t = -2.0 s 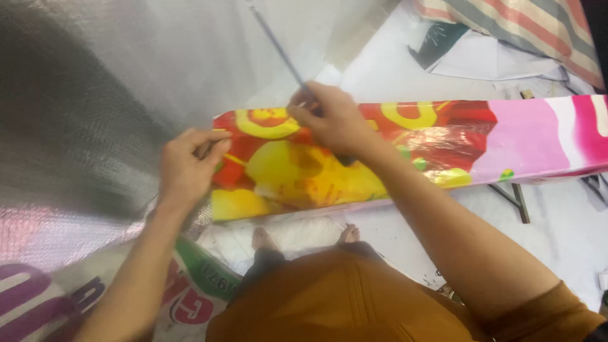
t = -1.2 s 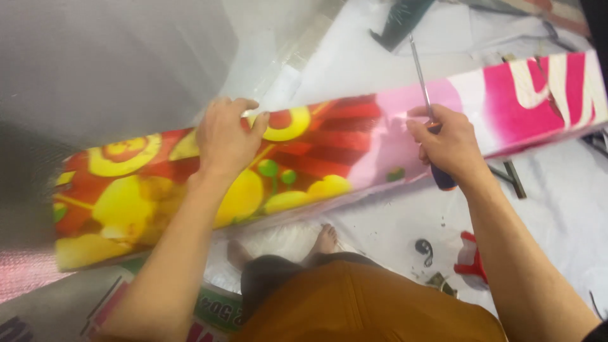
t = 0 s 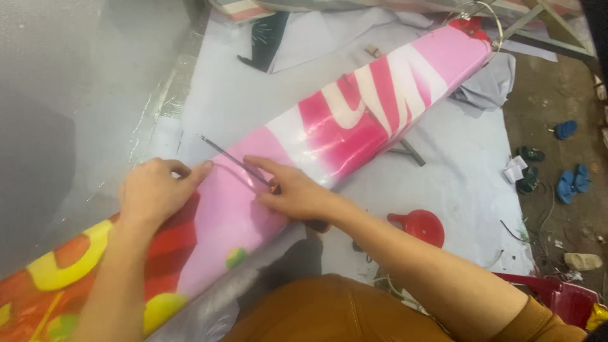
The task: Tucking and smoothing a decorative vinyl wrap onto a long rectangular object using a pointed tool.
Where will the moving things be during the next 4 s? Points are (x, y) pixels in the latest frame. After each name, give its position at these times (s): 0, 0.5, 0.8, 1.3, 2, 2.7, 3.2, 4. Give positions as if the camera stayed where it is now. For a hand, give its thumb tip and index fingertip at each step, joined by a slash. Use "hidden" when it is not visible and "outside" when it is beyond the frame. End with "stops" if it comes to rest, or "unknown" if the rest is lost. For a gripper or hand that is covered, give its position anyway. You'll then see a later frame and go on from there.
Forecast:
screwdriver with blue and orange handle: (266, 183) (353, 124) (383, 107) (433, 84) (445, 66) (462, 34) (411, 38) (403, 38)
pink, red and yellow printed vinyl wrap: (242, 195) (261, 171) (274, 173) (276, 146) (292, 169) (276, 168) (230, 179) (253, 174)
left hand: (206, 167)/(184, 181) (253, 119)/(242, 127) (323, 85)/(311, 82) (328, 73)/(319, 74) (328, 100)/(323, 105) (309, 84)/(302, 92) (278, 83)/(270, 87) (285, 95)/(279, 101)
right hand: (266, 199)/(248, 160) (344, 132)/(336, 120) (372, 110)/(368, 106) (416, 85)/(417, 79) (429, 73)/(424, 74) (453, 64)/(451, 66) (392, 48)/(395, 45) (386, 53)/(387, 47)

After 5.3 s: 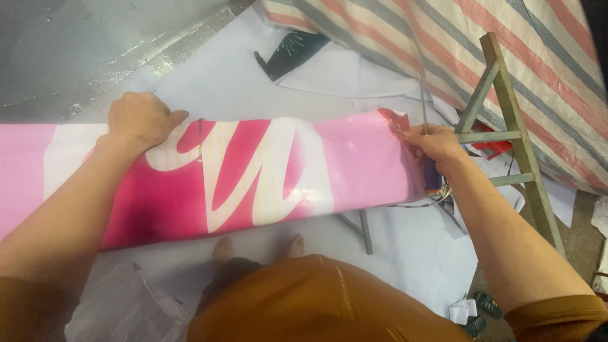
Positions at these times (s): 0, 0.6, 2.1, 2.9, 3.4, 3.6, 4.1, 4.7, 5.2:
screwdriver with blue and orange handle: (427, 133) (432, 132) (418, 130) (417, 127) (409, 126) (407, 125) (409, 129) stops
pink, red and yellow printed vinyl wrap: (190, 181) (195, 179) (238, 135) (231, 139) (234, 136) (243, 135) (240, 136) (236, 138) (252, 138)
left hand: (180, 113)/(155, 132) (186, 120)/(175, 127) (382, 113)/(383, 107) (370, 129)/(372, 115) (388, 124)/(375, 123) (391, 126)/(397, 116) (394, 123)/(392, 115) (385, 129)/(380, 123) (382, 133)/(372, 126)
right hand: (407, 136)/(408, 138) (412, 132)/(416, 133) (396, 140)/(405, 113) (397, 137)/(399, 135) (395, 136)/(397, 132) (393, 144)/(399, 123) (389, 141)/(399, 123) (391, 136)/(395, 127) (390, 138)/(389, 135)

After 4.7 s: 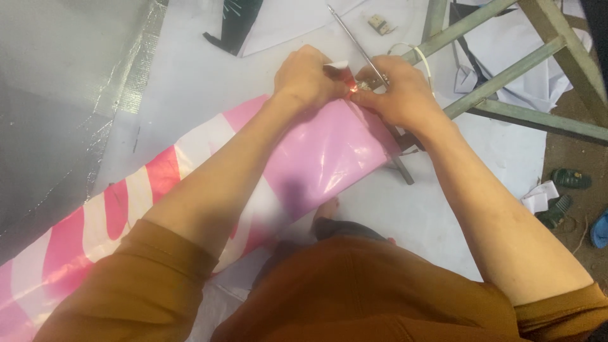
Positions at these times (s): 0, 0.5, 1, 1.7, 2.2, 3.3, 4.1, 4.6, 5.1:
screwdriver with blue and orange handle: (379, 75) (378, 79) (373, 84) (376, 83) (387, 67) (368, 84) (399, 85) (398, 87) (398, 95)
pink, red and yellow printed vinyl wrap: (185, 199) (202, 188) (199, 193) (196, 196) (182, 208) (178, 205) (182, 205) (185, 213) (186, 203)
left hand: (347, 93)/(340, 86) (347, 98)/(335, 90) (347, 104)/(332, 90) (349, 100)/(350, 90) (350, 105)/(341, 84) (348, 117)/(321, 67) (357, 115)/(323, 68) (343, 114)/(329, 69) (330, 121)/(314, 71)
right hand: (358, 98)/(362, 80) (358, 100)/(358, 94) (353, 100)/(356, 90) (354, 97)/(358, 84) (365, 97)/(369, 76) (353, 114)/(353, 107) (379, 85)/(372, 91) (380, 93)/(376, 95) (380, 96)/(380, 97)

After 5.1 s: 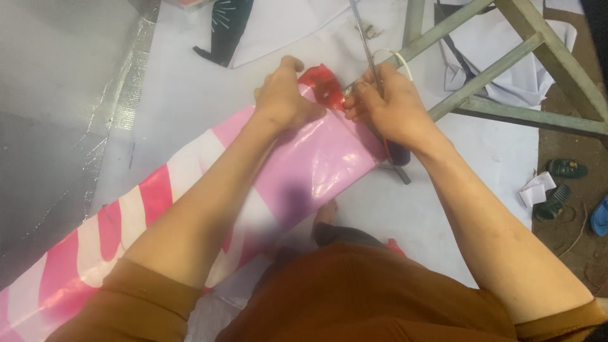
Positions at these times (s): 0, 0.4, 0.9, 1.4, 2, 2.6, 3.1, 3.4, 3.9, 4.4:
screwdriver with blue and orange handle: (380, 84) (383, 82) (389, 86) (388, 87) (390, 89) (392, 81) (397, 77) (403, 78) (409, 74) (325, 123)
pink, red and yellow printed vinyl wrap: (181, 204) (180, 220) (179, 224) (181, 228) (177, 241) (182, 268) (180, 231) (187, 226) (184, 222) (179, 216)
left hand: (317, 115)/(298, 67) (328, 113)/(324, 108) (326, 114)/(325, 112) (325, 115)/(329, 105) (300, 145)/(285, 99) (303, 169)/(302, 170) (260, 152)/(240, 95) (264, 141)/(245, 107) (269, 134)/(263, 123) (274, 119)/(272, 116)
right hand: (362, 86)/(362, 88) (364, 87)/(361, 83) (369, 89)/(366, 85) (368, 83)/(366, 81) (371, 79)/(370, 75) (374, 68)/(370, 65) (379, 61)/(378, 58) (384, 61)/(385, 58) (389, 56)/(391, 52) (302, 121)/(300, 124)

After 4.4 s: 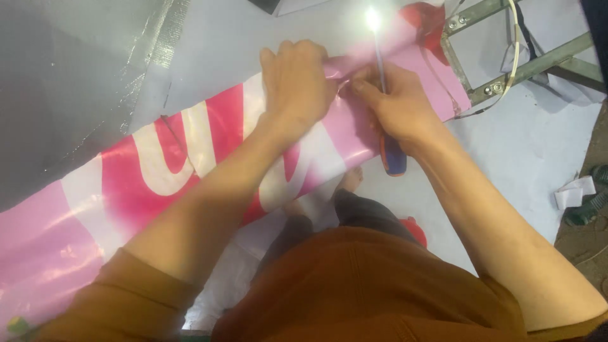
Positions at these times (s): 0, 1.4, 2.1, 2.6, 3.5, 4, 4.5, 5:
screwdriver with blue and orange handle: (384, 93) (387, 92) (401, 92) (393, 94) (489, 106) (457, 96) stops
pink, red and yellow printed vinyl wrap: (209, 166) (214, 169) (239, 171) (237, 175) (221, 187) (216, 191) (239, 177) (240, 169)
left hand: (324, 80)/(321, 76) (322, 86)/(317, 69) (336, 87)/(331, 85) (338, 89)/(330, 91) (322, 81)/(319, 72) (311, 92)/(304, 84) (390, 82)/(410, 34) (393, 86)/(397, 81)
right hand: (359, 87)/(354, 90) (360, 98)/(357, 98) (366, 96)/(364, 93) (362, 99)/(362, 99) (462, 105)/(459, 103) (426, 105)/(424, 103) (432, 101)/(431, 99) (435, 99)/(439, 98)

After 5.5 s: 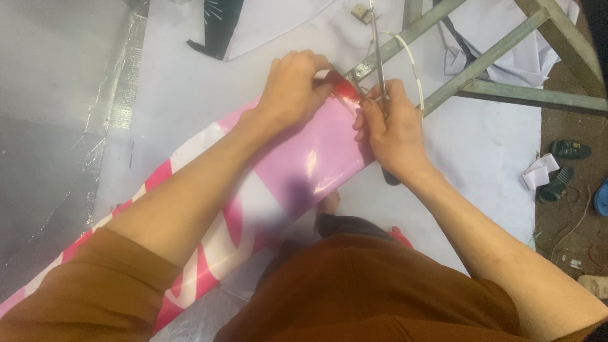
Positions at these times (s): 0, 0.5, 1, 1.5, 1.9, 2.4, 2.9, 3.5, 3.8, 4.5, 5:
screwdriver with blue and orange handle: (384, 97) (386, 93) (379, 97) (382, 97) (380, 100) (380, 102) (379, 98) (379, 94) (378, 92) (375, 89) (374, 89)
pink, red and yellow printed vinyl wrap: (204, 209) (211, 209) (217, 211) (217, 216) (217, 215) (222, 214) (224, 210) (224, 211) (223, 210) stops
left hand: (326, 88)/(329, 80) (325, 93)/(333, 88) (328, 91)/(322, 82) (324, 87)/(331, 80) (330, 106)/(333, 92) (327, 97)/(328, 90) (325, 94)/(330, 91) (328, 91)/(326, 88) (330, 91)/(324, 93) (332, 91)/(325, 86) (333, 102)/(330, 91)
right hand: (369, 103)/(371, 98) (361, 98)/(359, 95) (356, 98)/(353, 95) (350, 107)/(350, 95) (350, 108)/(350, 105) (346, 110)/(347, 103) (346, 105)/(346, 100) (346, 98)/(347, 93) (345, 97)/(347, 96) (347, 99)/(347, 95) (344, 100)/(368, 71)

